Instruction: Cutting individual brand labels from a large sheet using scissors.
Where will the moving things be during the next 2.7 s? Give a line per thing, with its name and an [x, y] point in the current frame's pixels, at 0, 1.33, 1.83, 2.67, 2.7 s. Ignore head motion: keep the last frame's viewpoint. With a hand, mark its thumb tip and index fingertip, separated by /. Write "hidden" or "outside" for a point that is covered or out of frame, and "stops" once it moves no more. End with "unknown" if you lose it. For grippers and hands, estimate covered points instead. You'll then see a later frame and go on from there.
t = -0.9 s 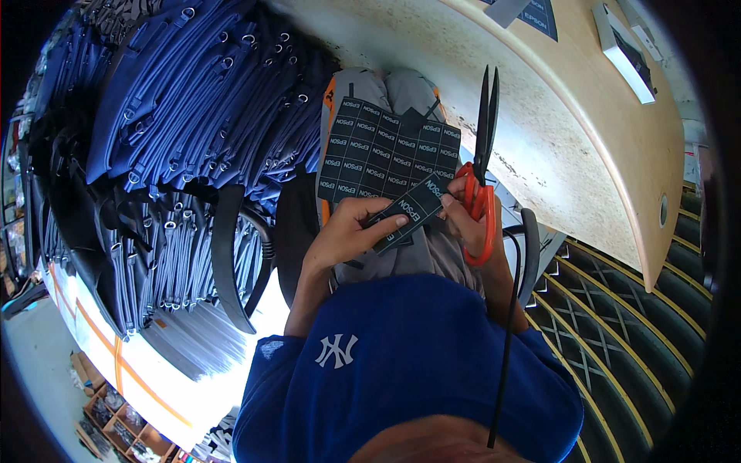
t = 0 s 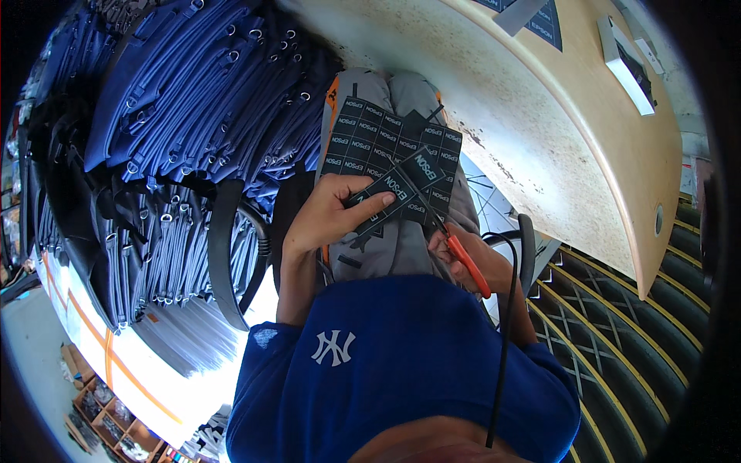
orange-handled scissors: [443, 230] [439, 231] [451, 210] [444, 216] [444, 219]
black Epson label strip: [394, 193] [374, 204] [379, 205] [373, 167] [372, 163]
left hand: [388, 198]/[386, 206] [383, 198]/[376, 212] [387, 194]/[392, 204] [368, 169]/[369, 187] [368, 167]/[368, 184]
right hand: [458, 270]/[438, 246] [435, 255]/[447, 266] [440, 241]/[439, 248] [439, 238]/[436, 233] [440, 244]/[435, 239]

